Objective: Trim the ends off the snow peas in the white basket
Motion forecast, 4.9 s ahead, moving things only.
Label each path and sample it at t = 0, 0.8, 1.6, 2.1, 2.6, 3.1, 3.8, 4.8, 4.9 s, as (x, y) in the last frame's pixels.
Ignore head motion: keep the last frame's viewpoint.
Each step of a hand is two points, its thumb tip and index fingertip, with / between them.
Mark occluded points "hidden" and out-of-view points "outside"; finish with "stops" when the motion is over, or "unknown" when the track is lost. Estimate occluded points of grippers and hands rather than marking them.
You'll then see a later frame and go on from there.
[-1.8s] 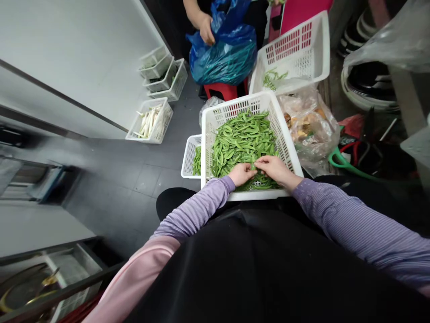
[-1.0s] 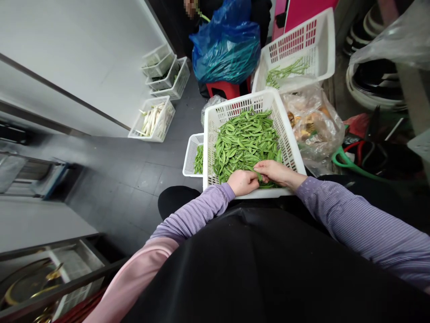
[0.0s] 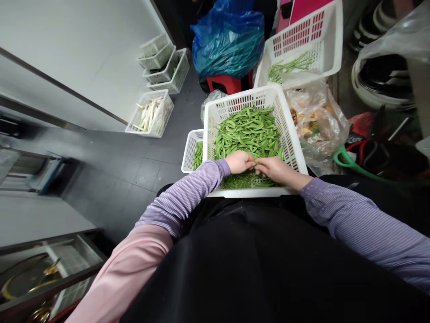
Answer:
handful of green snow peas: (270, 163) (280, 148) (272, 156) (271, 158) (285, 145) (295, 147) (265, 164) (267, 176) (268, 176)
left hand: (255, 165)/(252, 171) (254, 182)/(255, 183) (240, 175)/(242, 179) (252, 169)/(249, 174) (245, 174)/(246, 174) (253, 181)/(254, 180) (241, 181)/(245, 179) (247, 173)/(252, 164) (251, 173)/(251, 173)
right hand: (255, 167)/(253, 172) (269, 151)/(266, 149) (258, 161)/(258, 158) (261, 161)/(257, 156) (284, 131)/(287, 138) (286, 132)/(289, 135) (254, 170)/(260, 171) (257, 171)/(261, 176) (256, 173)/(261, 177)

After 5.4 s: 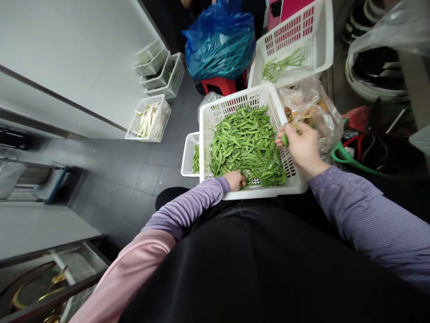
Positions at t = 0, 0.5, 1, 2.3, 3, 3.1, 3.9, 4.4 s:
handful of green snow peas: (285, 139) (288, 131) (259, 160) (268, 151) (303, 132) (294, 138) (259, 162) (256, 167)
left hand: (242, 181)/(246, 182) (248, 178)/(245, 178) (245, 175)/(245, 180) (248, 167)/(248, 173) (244, 182)/(246, 177) (250, 183)/(248, 179) (247, 179)/(244, 182) (242, 169)/(243, 175)
right hand: (282, 125)/(280, 132) (274, 134)/(274, 135) (248, 165)/(247, 162) (256, 152)/(254, 150) (292, 122)/(296, 126) (288, 126)/(289, 126) (247, 167)/(248, 164) (250, 171)/(247, 169)

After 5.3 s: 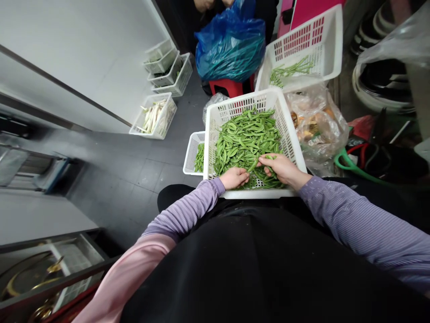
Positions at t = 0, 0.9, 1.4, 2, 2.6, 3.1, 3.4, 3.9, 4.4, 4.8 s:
handful of green snow peas: (268, 160) (285, 149) (293, 145) (263, 161) (268, 158) (273, 156) (265, 164) (293, 144) (275, 155) (271, 159)
left hand: (249, 175)/(247, 183) (252, 172)/(250, 176) (258, 187)/(259, 187) (251, 166)/(251, 168) (249, 163)/(249, 166) (254, 166)/(257, 170) (254, 164)/(252, 170) (258, 174)/(259, 173) (249, 164)/(247, 161) (258, 168)/(254, 167)
right hand: (257, 157)/(259, 160) (284, 133)/(286, 140) (278, 132)/(282, 138) (255, 164)/(255, 165) (255, 160)/(256, 159) (258, 154)/(261, 152) (259, 163)/(256, 163) (286, 134)/(287, 133) (259, 157)/(265, 157) (255, 160)/(261, 160)

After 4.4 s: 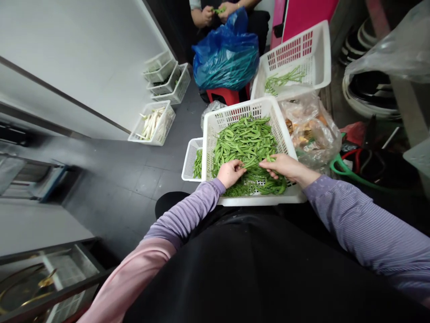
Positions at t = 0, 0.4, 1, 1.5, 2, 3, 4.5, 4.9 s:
handful of green snow peas: (270, 161) (267, 166) (264, 175) (258, 174) (269, 166) (264, 171) (260, 172) (267, 165)
left hand: (246, 170)/(243, 168) (254, 174)/(250, 174) (246, 166)/(248, 169) (249, 175)/(251, 181) (240, 185)/(238, 188) (251, 169)/(249, 176) (246, 172)/(245, 175) (242, 183)/(243, 185)
right hand: (255, 164)/(261, 164) (251, 168)/(257, 167) (254, 175)/(253, 173) (253, 176)/(250, 174) (255, 170)/(257, 168) (250, 177)/(253, 176) (252, 173)/(250, 172) (254, 169)/(255, 167)

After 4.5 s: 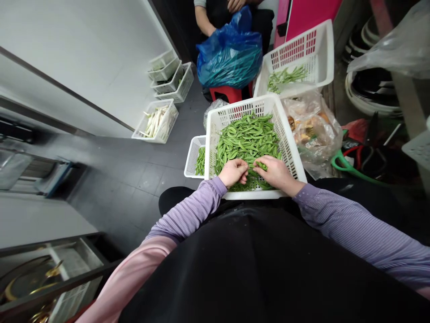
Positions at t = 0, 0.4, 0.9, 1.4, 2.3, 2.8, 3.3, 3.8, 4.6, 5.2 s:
handful of green snow peas: (262, 166) (269, 159) (268, 159) (281, 150) (266, 160) (262, 164) (264, 162) (262, 168) (261, 171) (289, 151)
left hand: (248, 166)/(247, 169) (244, 177)/(245, 179) (249, 172)/(251, 176) (256, 169)/(256, 174) (252, 172)/(247, 175) (254, 175)/(248, 176) (239, 153)/(244, 154) (249, 171)/(250, 177) (250, 175)/(247, 179) (247, 174)/(249, 168)
right hand: (255, 168)/(253, 167) (257, 163)/(258, 162) (258, 161)/(259, 159) (275, 146)/(278, 145) (257, 165)/(261, 162) (253, 169)/(256, 169) (256, 166)/(255, 164) (255, 170)/(251, 169) (258, 169)/(254, 167) (281, 141)/(281, 142)

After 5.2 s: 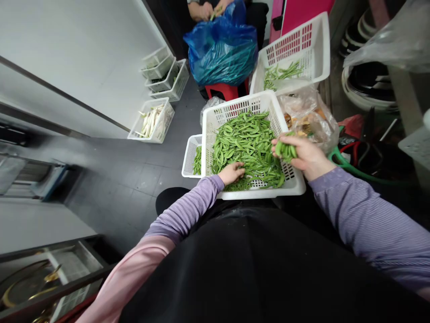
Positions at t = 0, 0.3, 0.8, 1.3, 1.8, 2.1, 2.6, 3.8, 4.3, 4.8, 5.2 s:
handful of green snow peas: (286, 151) (258, 164) (263, 161) (268, 155) (271, 155) (296, 141) (284, 147) (277, 150) (263, 165) (310, 137) (295, 143)
left hand: (244, 174)/(246, 168) (251, 157)/(257, 152) (252, 159)/(251, 162) (249, 173)/(253, 171) (259, 157)/(257, 160) (251, 180)/(252, 179) (248, 175)/(246, 178) (239, 187)/(240, 187) (250, 171)/(246, 175) (246, 184)/(251, 178) (251, 175)/(250, 174)
right hand: (278, 141)/(278, 141) (248, 169)/(252, 167) (255, 164)/(254, 162) (256, 158)/(259, 155) (255, 162)/(259, 160) (290, 129)/(291, 132) (270, 147)/(274, 144) (264, 154)/(264, 150) (262, 167)/(256, 165) (303, 122)/(303, 125) (282, 135)/(285, 134)

